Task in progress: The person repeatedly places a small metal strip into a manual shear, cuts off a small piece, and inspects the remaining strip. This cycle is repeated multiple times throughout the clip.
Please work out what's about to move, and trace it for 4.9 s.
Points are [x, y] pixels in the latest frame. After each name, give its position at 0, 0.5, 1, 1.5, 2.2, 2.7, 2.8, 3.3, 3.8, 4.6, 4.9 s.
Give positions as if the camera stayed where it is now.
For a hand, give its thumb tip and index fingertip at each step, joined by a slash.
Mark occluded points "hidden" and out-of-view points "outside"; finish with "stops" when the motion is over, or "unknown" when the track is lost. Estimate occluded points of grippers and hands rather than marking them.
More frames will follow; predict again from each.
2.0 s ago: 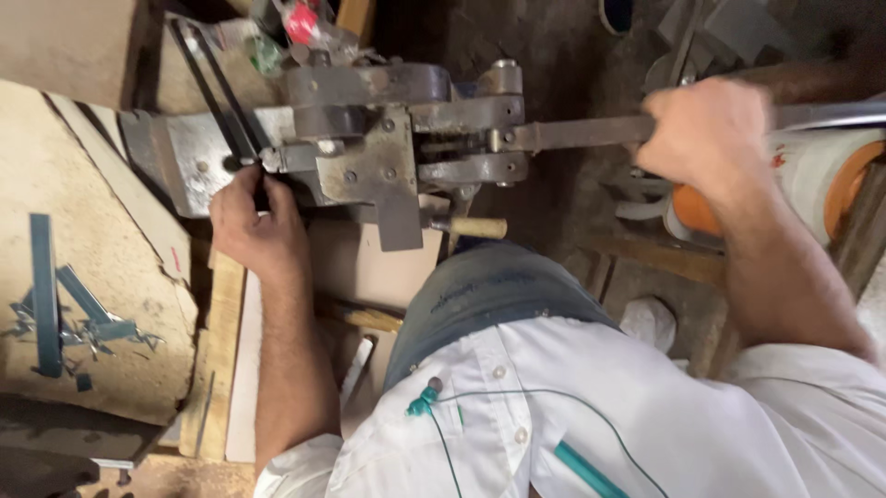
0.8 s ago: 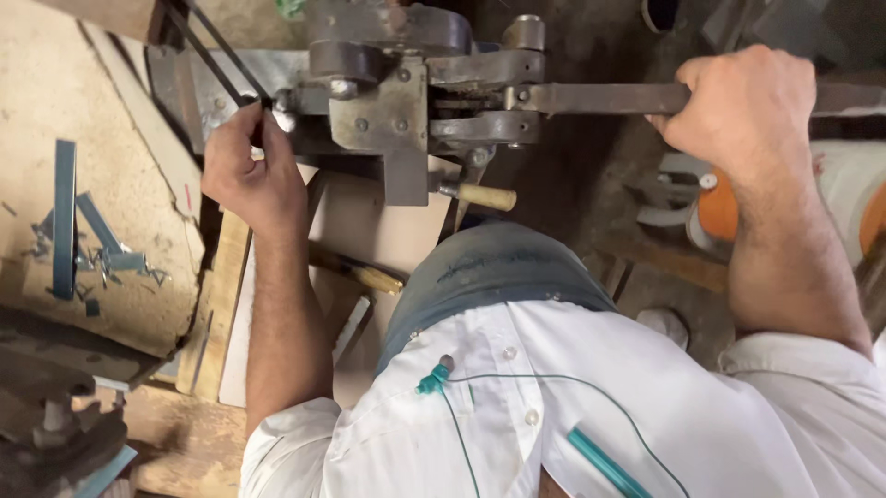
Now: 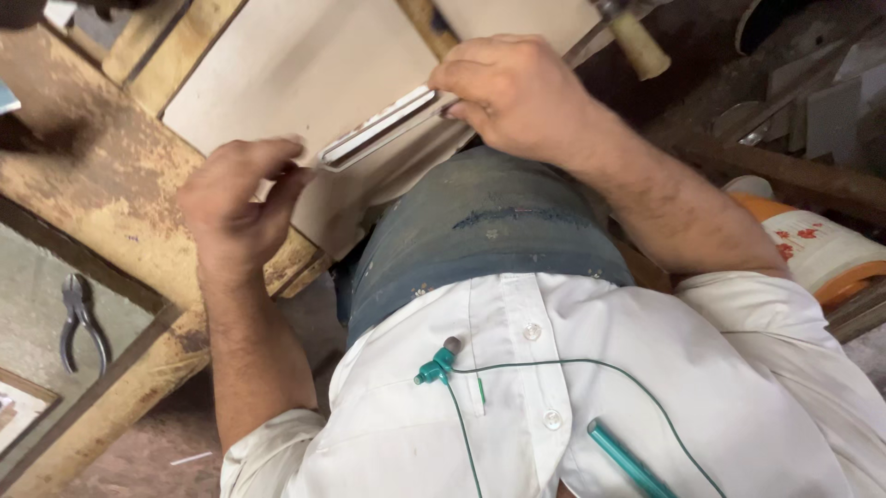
bent dark metal strip: [388, 131] [375, 101] [386, 105] [392, 97] [387, 99] [380, 88] [378, 76] outside outside outside outside
long steel shear lever: hidden hidden hidden hidden hidden hidden hidden hidden outside [874, 122] [872, 92]
left hand: [305, 153]/[298, 145] [290, 114]/[308, 112] [337, 123]/[329, 118] [349, 133]/[337, 113] [352, 125]/[332, 110] [343, 141]/[278, 87] [338, 127]/[285, 90] outside outside outside outside
right hand: [448, 110]/[432, 80] [416, 82]/[409, 60] [428, 86]/[422, 62] [443, 77]/[434, 61] [426, 77]/[415, 63] [423, 79]/[422, 84] [425, 83]/[425, 81] [470, 77]/[488, 33] [855, 81]/outside [838, 133]/[877, 132] [846, 110]/[880, 110]

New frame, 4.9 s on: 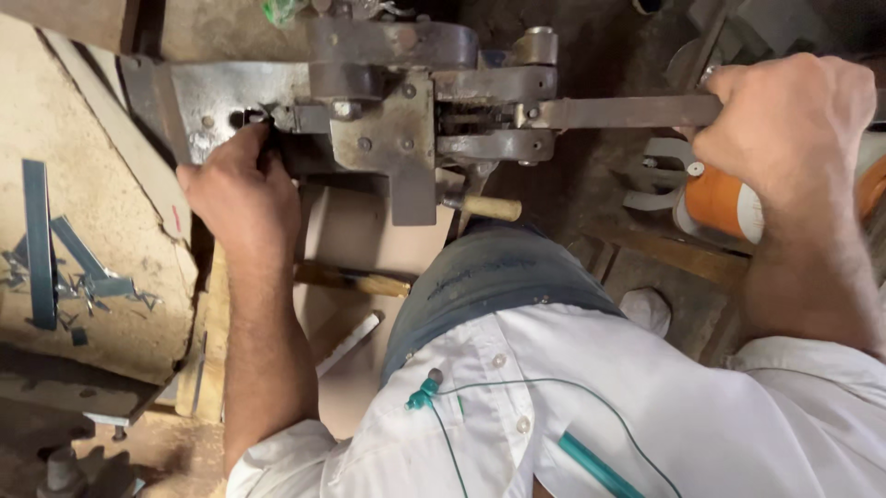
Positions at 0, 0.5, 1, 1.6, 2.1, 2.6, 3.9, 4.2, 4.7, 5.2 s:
bent dark metal strip: [260, 125] [271, 106] [273, 102] [302, 159] [374, 294] [368, 294] [354, 297] [358, 295] [358, 311] [364, 296]
long steel shear lever: [692, 111] [704, 108] [711, 103] [636, 73] stops
left hand: [265, 154]/[266, 124] [262, 132]/[278, 117] [272, 133]/[283, 113] [309, 192]/[298, 173] [358, 320]/[336, 325] [339, 342]/[310, 315] [326, 338]/[321, 339] [334, 332]/[327, 330] [331, 353]/[339, 333] [331, 350]/[347, 336]
right hand: [685, 129]/[711, 113] [689, 131]/[724, 105] [696, 128]/[728, 108] [611, 156]/[641, 94] [417, 292]/[399, 268] [393, 279]/[376, 263] [391, 258]/[372, 261] [388, 264]/[369, 260] [368, 286]/[374, 282] [385, 262]/[383, 276]

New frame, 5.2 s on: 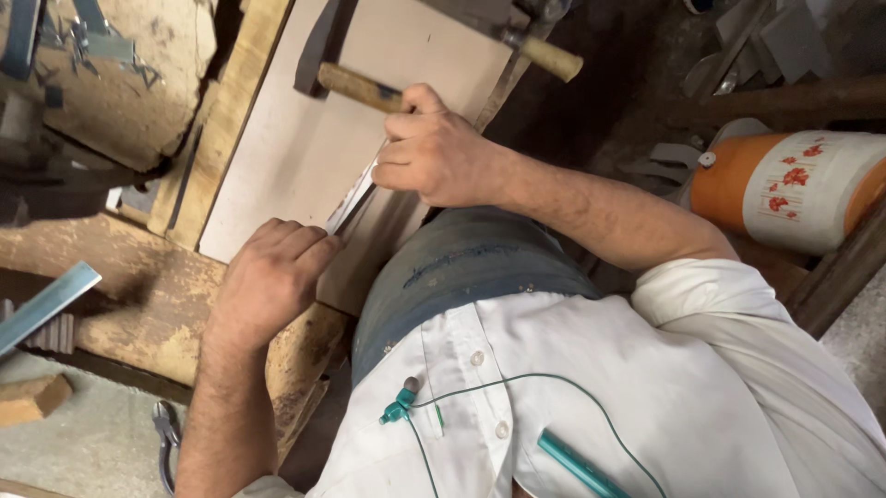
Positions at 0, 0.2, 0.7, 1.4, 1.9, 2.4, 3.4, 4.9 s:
bent dark metal strip: [360, 201] [373, 177] outside outside outside outside [349, 193] [323, 183]
long steel shear lever: outside outside outside [761, 8] outside outside outside hidden
left hand: [316, 255]/[335, 242] [329, 251]/[347, 234] outside outside outside outside [305, 252]/[320, 243] [284, 218]/[284, 219]
right hand: [390, 165]/[385, 181] [404, 138]/[395, 158] [648, 19]/outside [759, 39]/[792, 35] [744, 32]/[779, 19] [747, 30]/[780, 9] [398, 142]/[366, 122] [359, 148]/[345, 146]

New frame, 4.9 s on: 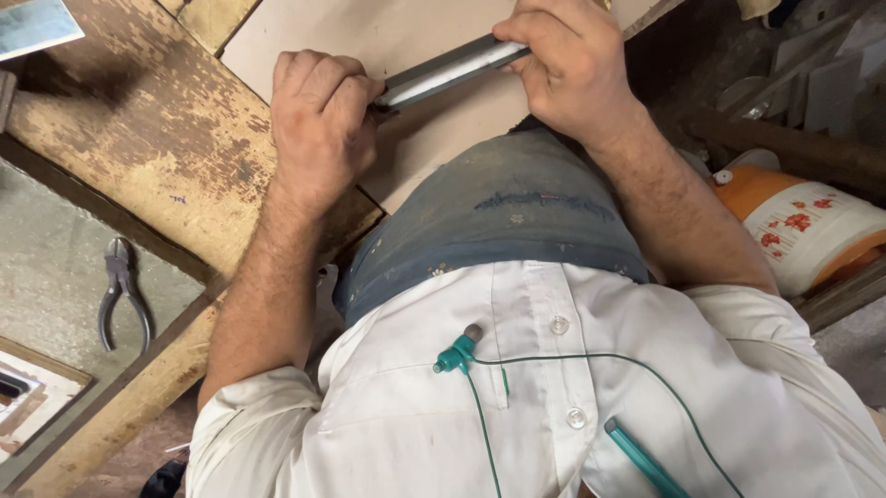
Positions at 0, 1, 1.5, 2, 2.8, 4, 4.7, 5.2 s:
bent dark metal strip: [446, 69] [443, 56] outside outside outside outside outside outside
left hand: [364, 83]/[370, 88] [388, 97]/[345, 52] outside outside outside outside outside outside
right hand: [514, 48]/[510, 39] [497, 51]/[495, 55] [583, 68]/[611, 29] outside outside outside outside outside

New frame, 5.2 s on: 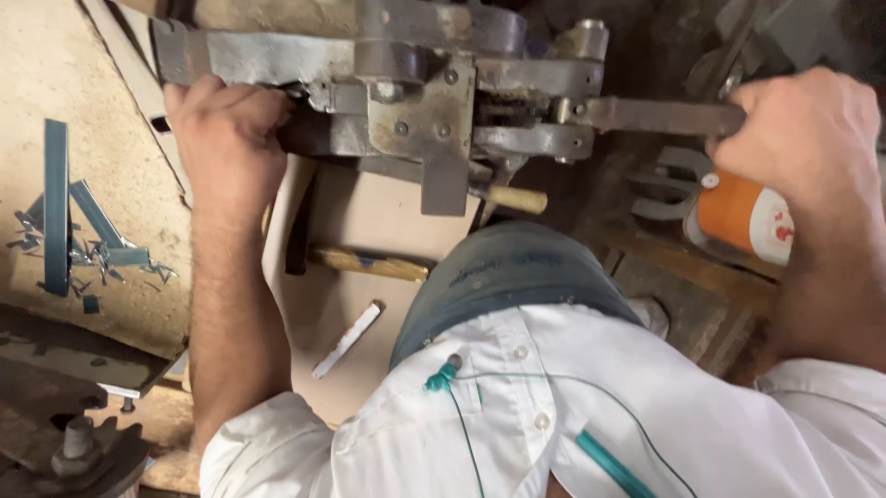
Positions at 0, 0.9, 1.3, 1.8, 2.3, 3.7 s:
bent dark metal strip: [277, 94] [288, 88] [355, 217] [366, 296] [369, 274] [377, 265]
narrow white template piece: [347, 339] [347, 339] [347, 339] [347, 339] [347, 339] [310, 295]
long steel shear lever: [717, 119] [728, 110] [694, 16] stops
left hand: [254, 122]/[283, 118] [275, 127]/[290, 117] [363, 230]/[336, 220] [313, 332]/[305, 330] [342, 304]/[337, 303] [364, 300]/[341, 291]
right hand: [716, 137]/[740, 118] [710, 143]/[741, 121] [462, 261]/[442, 182] [395, 262]/[375, 252] [387, 255]/[372, 243] [400, 248]/[389, 232]

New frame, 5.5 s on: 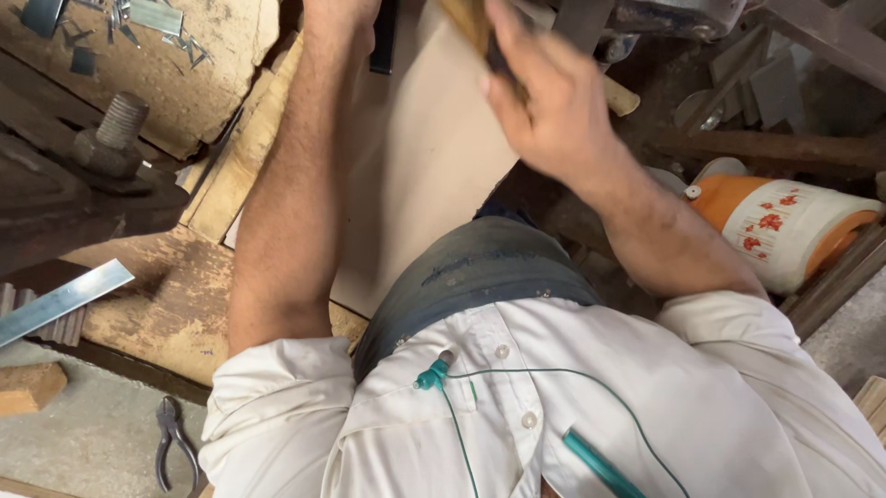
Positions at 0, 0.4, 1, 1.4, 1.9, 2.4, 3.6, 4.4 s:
bent dark metal strip: hidden hidden [369, 58] [375, 168] [378, 163] [365, 214] [367, 203] [373, 225]
narrow white template piece: hidden hidden hidden [359, 205] [344, 217] [344, 237] hidden [350, 299]
wooden-handled hammer: [473, 28] [470, 25] [464, 21] [464, 146] [413, 198] [413, 198] [413, 198] [431, 184]
right hand: [492, 82]/[498, 23] outside/[480, 5] [479, 65]/outside [489, 173]/[478, 121] [438, 200]/[431, 153] [407, 209]/[396, 189] [424, 177]/[430, 113] [462, 163]/[461, 129]

